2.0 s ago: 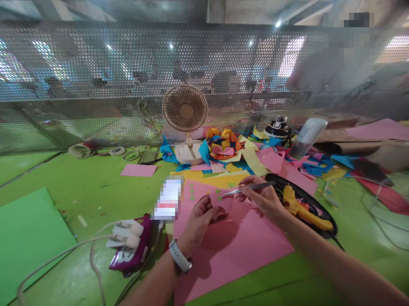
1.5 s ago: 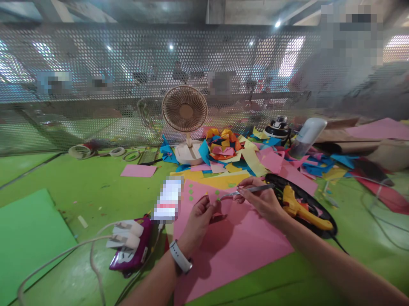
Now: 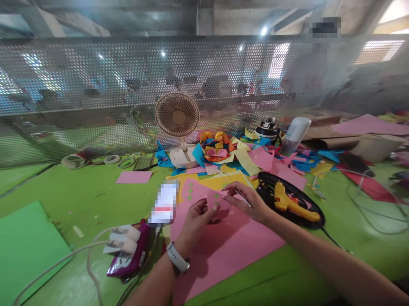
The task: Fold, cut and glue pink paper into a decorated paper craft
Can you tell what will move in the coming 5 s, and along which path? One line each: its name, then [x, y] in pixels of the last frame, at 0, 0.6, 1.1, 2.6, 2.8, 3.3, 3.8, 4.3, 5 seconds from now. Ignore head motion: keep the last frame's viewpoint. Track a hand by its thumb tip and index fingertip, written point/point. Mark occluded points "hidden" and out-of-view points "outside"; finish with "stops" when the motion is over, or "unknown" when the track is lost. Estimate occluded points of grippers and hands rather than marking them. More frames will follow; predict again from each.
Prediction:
small pink paper cutout with green dots: [204, 194] [201, 197] [194, 195] [204, 195] stops
metal tweezers: [241, 196] [256, 198] [257, 229] [261, 252] stops
yellow hot glue gun: [292, 205] [292, 205] [292, 205] [255, 216] [254, 216] [253, 219] stops
left hand: [220, 207]/[220, 202] [213, 202]/[211, 206] [209, 200]/[204, 201] [220, 204]/[219, 207] [221, 205]/[219, 207] stops
right hand: [228, 198]/[224, 192] [236, 188]/[228, 178] [252, 221]/[241, 220] [251, 226]/[252, 219] [251, 225]/[253, 219] [250, 228]/[253, 222] stops

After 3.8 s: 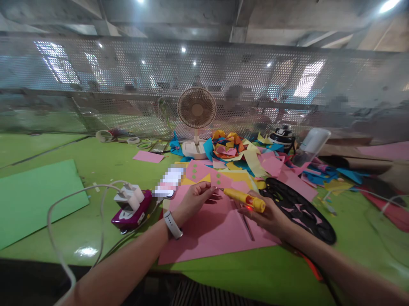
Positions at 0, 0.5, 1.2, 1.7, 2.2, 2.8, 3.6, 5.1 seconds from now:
small pink paper cutout with green dots: [206, 175] [206, 175] [207, 176] [204, 172] [199, 170] [204, 177] stops
metal tweezers: [246, 223] [246, 223] [246, 223] [246, 223] [246, 223] [245, 204] [275, 185] [284, 181]
yellow hot glue gun: [247, 200] [247, 200] [247, 200] [263, 198] [302, 216] stops
left hand: [220, 188]/[218, 192] [219, 188]/[218, 192] [218, 189]/[219, 192] [215, 185]/[214, 189] [210, 180]/[208, 182] [214, 186]/[212, 188] stops
right hand: [242, 211]/[246, 209] [241, 210]/[247, 211] [242, 211]/[247, 211] [257, 210]/[262, 202] [299, 215]/[289, 206] [244, 224]/[248, 228] [266, 190]/[258, 185] [277, 179]/[272, 179]

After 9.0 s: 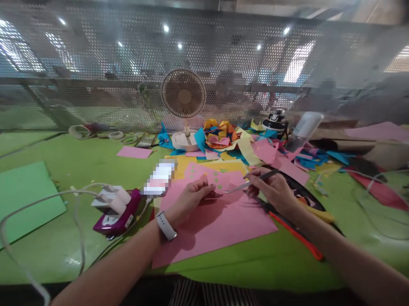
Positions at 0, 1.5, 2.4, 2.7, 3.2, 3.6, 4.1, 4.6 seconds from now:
small pink paper cutout with green dots: [205, 176] [209, 176] [211, 176] [212, 177] [212, 176] [213, 177] [224, 181] [225, 182]
left hand: [216, 186]/[215, 191] [222, 195]/[213, 193] [223, 198]/[213, 190] [222, 198]/[214, 188] [223, 198]/[216, 188] [224, 199]/[214, 191] [225, 207]/[228, 193] [225, 209]/[227, 190]
right hand: [251, 175]/[249, 177] [255, 174]/[252, 171] [255, 176]/[252, 171] [255, 175]/[251, 170] [255, 175]/[253, 170] [257, 175]/[255, 170] [253, 177]/[250, 172] [252, 180]/[247, 174]

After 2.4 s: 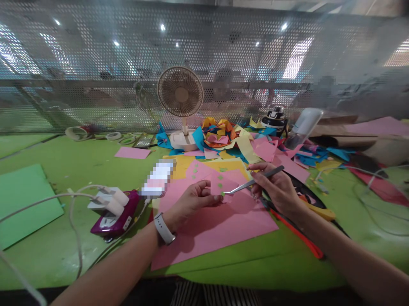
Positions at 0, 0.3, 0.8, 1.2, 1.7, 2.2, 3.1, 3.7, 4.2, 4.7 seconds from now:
small pink paper cutout with green dots: [210, 175] [210, 177] [210, 176] [211, 176] [223, 180] [224, 181] [223, 180] [218, 174] [214, 180] [205, 188]
metal tweezers: [255, 180] [255, 181] [255, 181] [257, 182] [254, 185] [253, 186] [256, 185] [252, 177] [247, 183] [243, 190]
left hand: [222, 198]/[212, 190] [221, 198]/[213, 188] [222, 198]/[214, 188] [223, 199]/[213, 191] [224, 207]/[228, 192] [224, 208]/[226, 189] [225, 206]/[226, 190] [224, 199]/[221, 182] [228, 203]/[226, 189] [224, 195]/[222, 202]
right hand: [255, 174]/[251, 169] [254, 174]/[250, 168] [255, 174]/[252, 168] [256, 174]/[254, 168] [252, 176]/[249, 170] [251, 178]/[246, 173] [251, 179]/[247, 174] [240, 188]/[239, 181] [237, 197]/[236, 188] [232, 207]/[229, 194]

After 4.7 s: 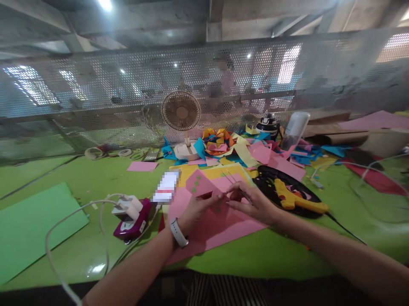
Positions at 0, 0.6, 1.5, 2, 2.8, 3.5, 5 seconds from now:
small pink paper cutout with green dots: [207, 190] [207, 187] [207, 184] [208, 185] [219, 182] [219, 183] [228, 157]
metal tweezers: [239, 189] [239, 183] [238, 187] [241, 185] [252, 177] [254, 177] [254, 148]
left hand: [223, 195]/[222, 201] [223, 194]/[223, 198] [222, 193]/[222, 198] [222, 194]/[222, 199] [199, 177]/[200, 178] [191, 174]/[200, 175] [196, 176]/[199, 187]
right hand: [230, 204]/[228, 194] [233, 202]/[230, 192] [233, 204]/[229, 196] [234, 201]/[231, 193] [246, 178]/[248, 168] [241, 182]/[242, 173] [244, 147]/[245, 146]

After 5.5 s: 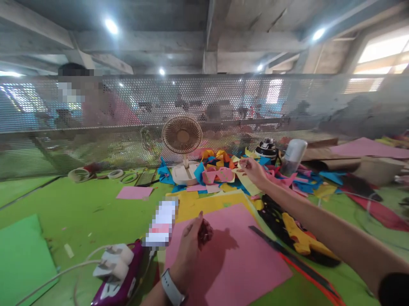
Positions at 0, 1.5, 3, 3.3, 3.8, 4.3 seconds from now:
metal tweezers: hidden [258, 218] [276, 221] [276, 226] [256, 251] [256, 256]
left hand: [205, 214]/[207, 227] [213, 222]/[218, 229] [261, 299]/[257, 249] [263, 305]/[262, 255] [229, 224]/[229, 221] [224, 206]/[224, 206]
right hand: [240, 163]/[241, 162] [258, 221]/[249, 222] [268, 225]/[258, 221] [265, 229]/[254, 227] [262, 262]/[258, 265] [263, 257]/[260, 263]

